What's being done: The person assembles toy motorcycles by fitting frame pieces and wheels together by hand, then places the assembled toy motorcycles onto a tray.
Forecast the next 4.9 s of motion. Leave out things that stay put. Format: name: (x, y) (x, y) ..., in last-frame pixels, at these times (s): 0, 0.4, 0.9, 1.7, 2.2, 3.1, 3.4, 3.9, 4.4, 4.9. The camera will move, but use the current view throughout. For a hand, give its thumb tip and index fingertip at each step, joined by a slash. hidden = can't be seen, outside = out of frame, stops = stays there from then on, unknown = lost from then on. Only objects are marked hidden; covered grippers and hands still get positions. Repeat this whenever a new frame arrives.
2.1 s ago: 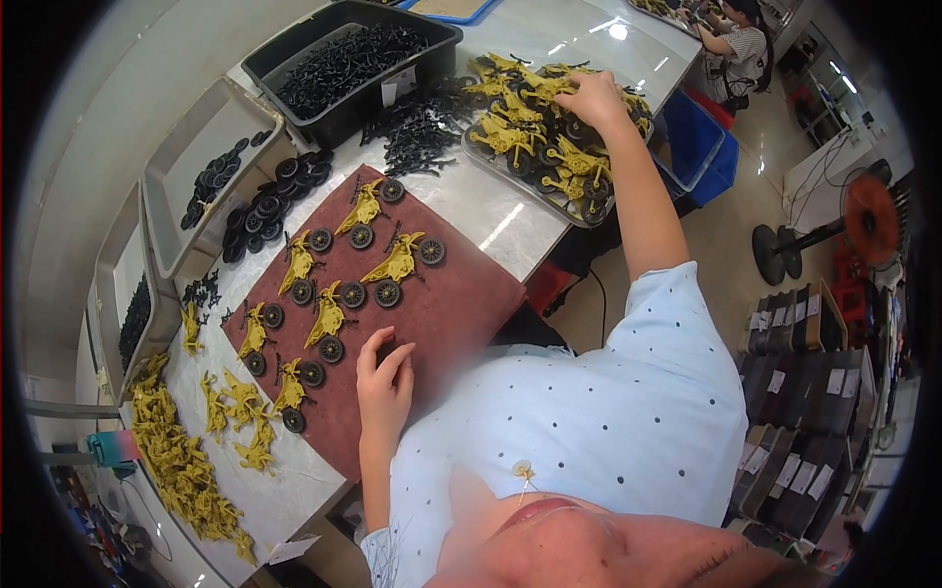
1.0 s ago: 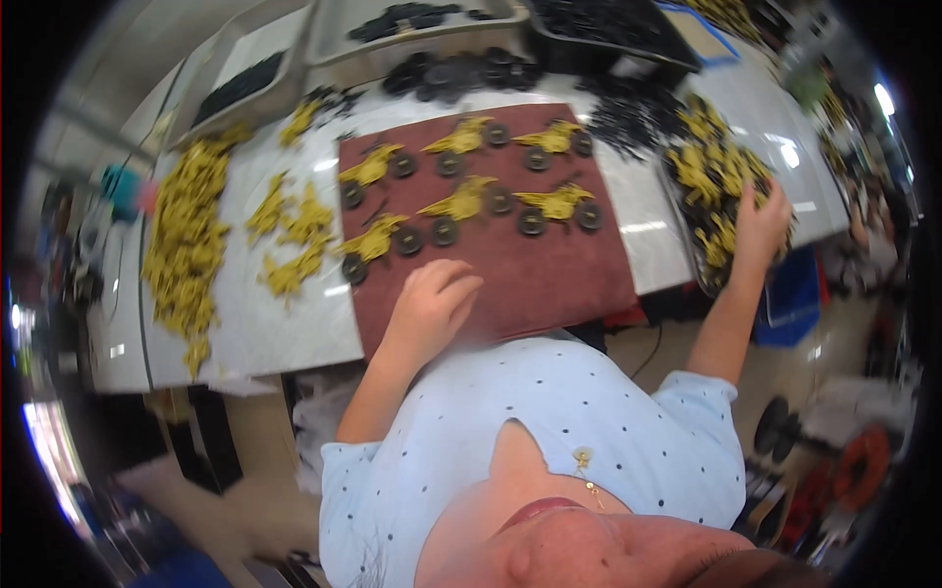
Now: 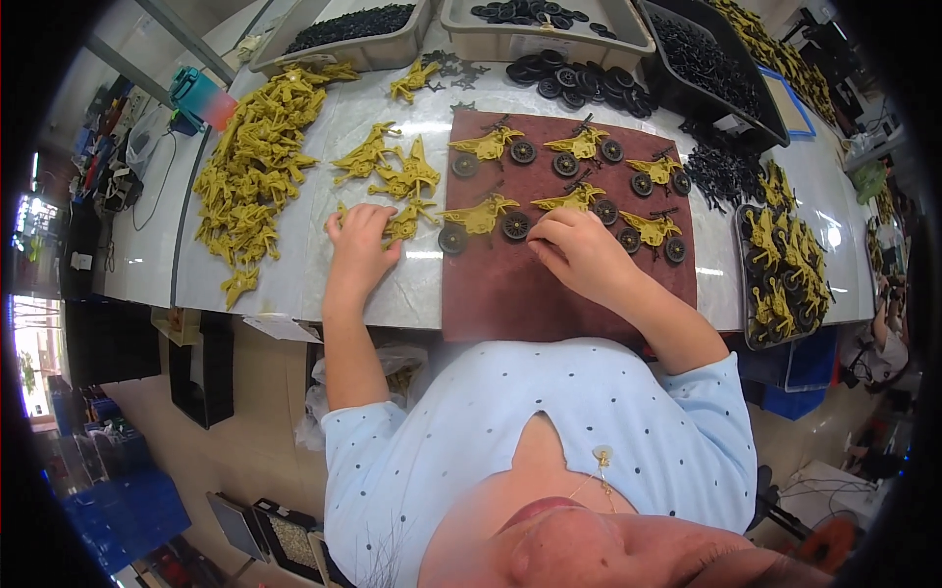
yellow toy motorcycle: (480, 219) (480, 219) (480, 219) (480, 219) (479, 218) (475, 212) (473, 209) (513, 240) (503, 274) (494, 282)
yellow plastic frame half: (403, 222) (400, 217) (426, 205) (480, 211) (480, 215) (474, 209) (473, 206) hidden hidden hidden
left hand: (394, 246)/(390, 212) (389, 238)/(388, 207) (394, 226)/(398, 201) (468, 231)/(469, 199) (473, 238)/(470, 205) (470, 220)/(465, 206) (470, 218)/(463, 207) (504, 280)/(502, 239) (489, 289)/(483, 262) (356, 227)/(321, 207)
right hand: (539, 247)/(537, 238) (516, 250)/(514, 241) (503, 216)/(502, 211) (498, 208)/(503, 187) (496, 212)/(497, 191) (490, 206)/(484, 202) (482, 208)/(480, 195) (527, 236)/(515, 223) (511, 276)/(504, 257) (498, 277)/(517, 246)

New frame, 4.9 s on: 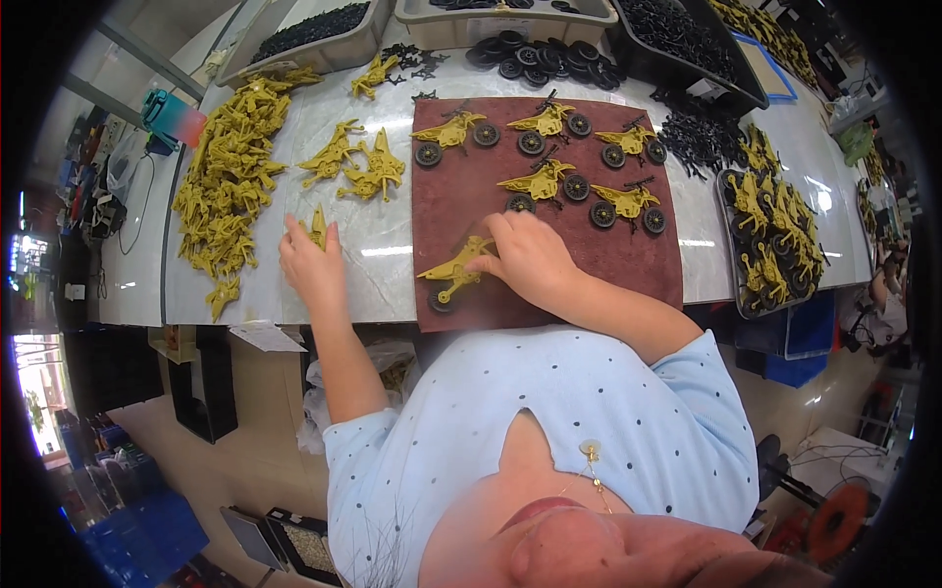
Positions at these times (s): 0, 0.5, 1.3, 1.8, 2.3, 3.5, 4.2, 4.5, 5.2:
yellow toy motorcycle: (540, 182) (540, 182) (544, 182) (542, 184) (546, 180) (572, 200) (593, 194) (614, 219) (598, 266)
yellow plastic frame half: (316, 231) (469, 188) (545, 178) (543, 180) (546, 176) hidden hidden hidden hidden
left hand: (329, 227)/(293, 210) (451, 186)/(422, 143) (529, 204)/(528, 182) (527, 208)/(525, 178) (524, 198)/(525, 182) (554, 219)/(557, 189) (556, 241)/(565, 206) (566, 256)/(577, 222) (564, 283)/(577, 257)
right hand: (471, 263)/(489, 230) (504, 213)/(498, 188) (555, 176)/(560, 154) (556, 177)/(560, 160) (570, 203)/(545, 175) (576, 220)/(568, 185) (581, 228)/(599, 228) (581, 248)/(629, 220) (600, 284)/(602, 242)

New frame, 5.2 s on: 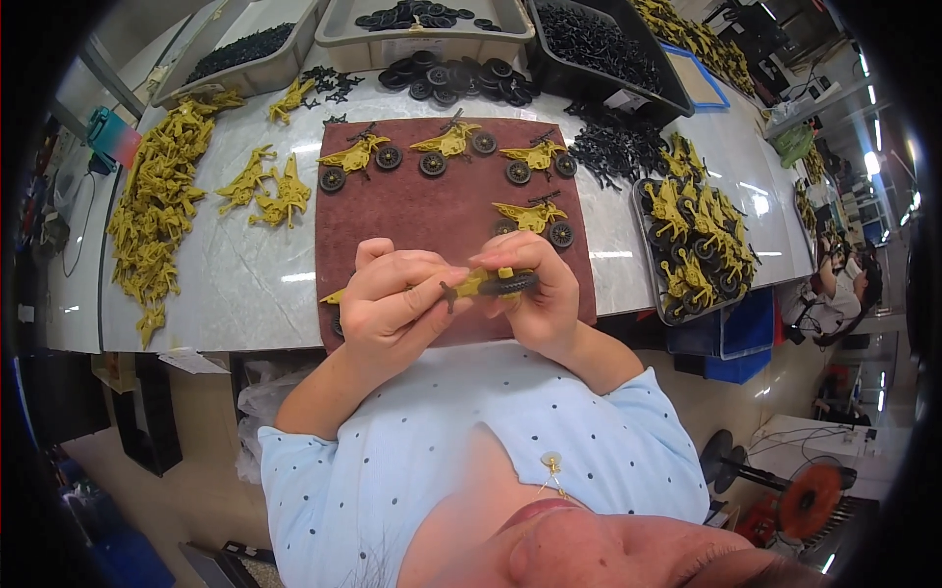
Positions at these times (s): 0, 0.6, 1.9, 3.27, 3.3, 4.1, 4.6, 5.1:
yellow toy motorcycle: (483, 285) (473, 292) (434, 271) (398, 233) (398, 231) (435, 221) stops
yellow plastic frame half: (274, 209) (274, 209) (274, 209) (274, 209) (274, 209) (456, 193) (537, 213) (534, 218)
left hand: (450, 304)/(458, 278) (438, 313)/(439, 272) (423, 293)/(413, 253) (359, 298)/(355, 245) (352, 292)/(348, 240) (429, 225)/(441, 180) (509, 231)/(521, 203) (509, 236)/(517, 209)
right hand: (483, 304)/(484, 261) (490, 310)/(505, 278) (461, 281)/(447, 250) (421, 221)/(440, 214) (418, 224)/(439, 215) (535, 184)/(522, 181) (540, 209)/(550, 197) (537, 212)/(549, 204)

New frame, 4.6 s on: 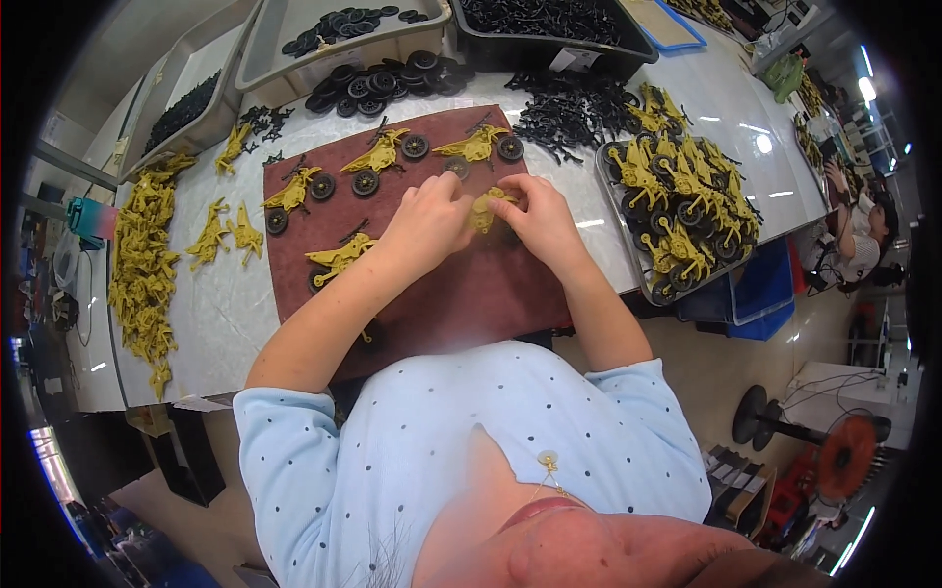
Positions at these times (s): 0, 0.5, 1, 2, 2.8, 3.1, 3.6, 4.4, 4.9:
yellow toy motorcycle: (487, 212) (484, 218) (488, 213) (478, 196) (466, 250) (453, 261) (442, 252) (439, 266) (439, 275)
left hand: (462, 232)/(469, 200) (464, 237)/(468, 206) (465, 233)/(462, 216) (459, 210)/(456, 203) (455, 276)/(452, 245) (420, 268)/(407, 208) (421, 271)/(404, 222) (433, 288)/(419, 239) (435, 315)/(407, 238)
right hand: (490, 202)/(503, 185) (490, 205)/(504, 193) (493, 214)/(505, 185) (484, 193)/(481, 161) (473, 261)/(472, 232) (474, 270)/(472, 249) (465, 278)/(465, 224) (463, 282)/(466, 245) (470, 260)/(445, 256)

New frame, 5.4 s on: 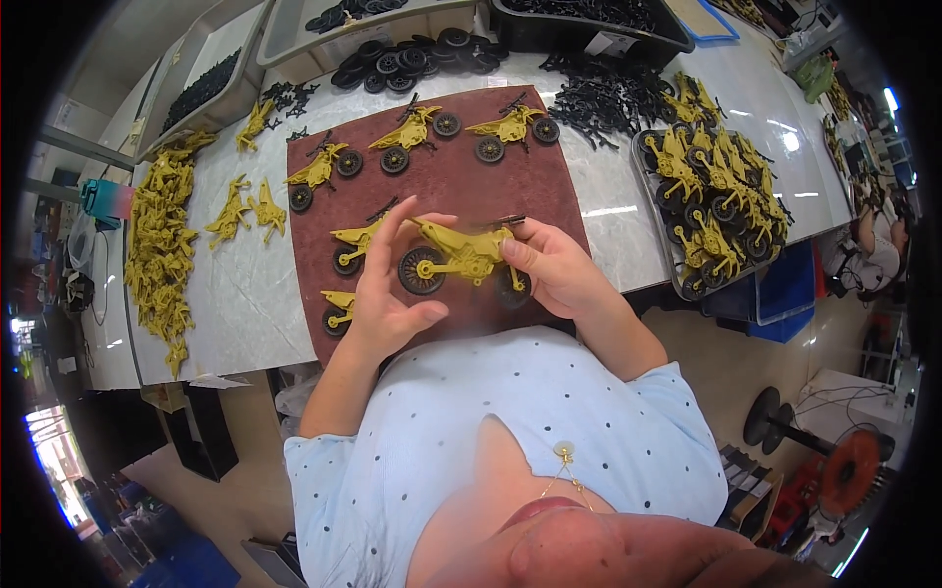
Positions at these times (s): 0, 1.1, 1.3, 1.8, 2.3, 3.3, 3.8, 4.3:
yellow toy motorcycle: (468, 254) (479, 254) (504, 247) (518, 248) (532, 239) stops
yellow plastic frame half: (268, 212) (268, 212) (268, 212) (275, 219) (270, 224) (317, 167) (316, 165) (309, 169)
left hand: (460, 309)/(422, 202) (459, 278)/(458, 244) (421, 242)/(407, 201) (264, 214)/(275, 188) (259, 246)/(268, 217) (325, 183)/(320, 163) stops
right hand: (501, 234)/(474, 230) (502, 251)/(490, 228) (519, 229)/(519, 210) (515, 206)/(522, 187) (407, 177)/(406, 163) (335, 157)/(356, 140) (337, 158)/(351, 135) (346, 177)/(326, 161)

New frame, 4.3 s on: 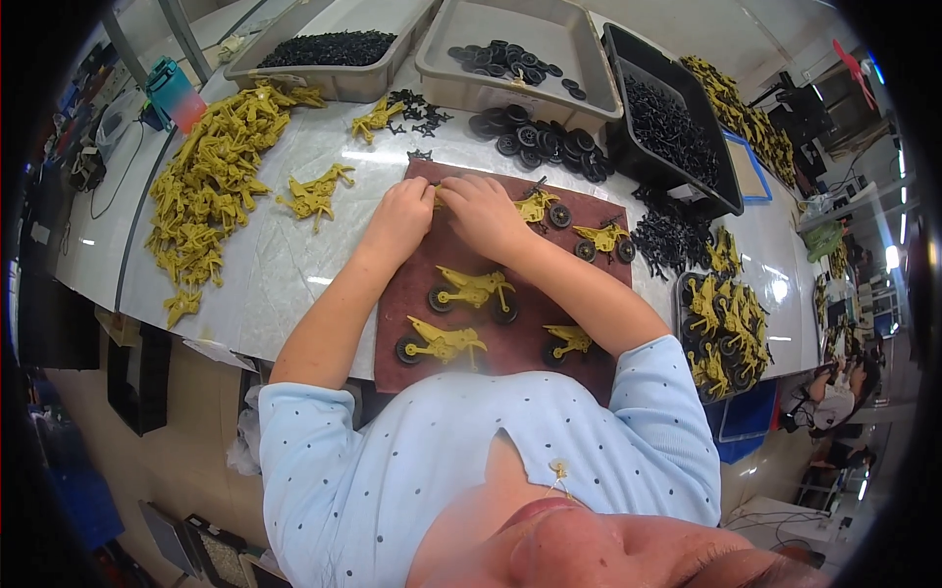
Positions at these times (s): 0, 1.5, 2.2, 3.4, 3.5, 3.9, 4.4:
yellow toy motorcycle: (439, 198) (501, 264) (503, 295) (544, 339) (545, 340) (543, 324) (549, 352)
left hand: (426, 210)/(432, 191) (477, 268)/(478, 238) (484, 303)/(475, 280) (513, 349)/(531, 327) (513, 349)/(530, 329) (507, 336)/(512, 307) (547, 381)/(552, 321)
right hand: (451, 217)/(441, 194) (523, 284)/(516, 246) (516, 308)/(510, 276) (554, 356)/(561, 323) (556, 355)/(564, 324) (544, 353)/(546, 303) (546, 354)/(555, 331)

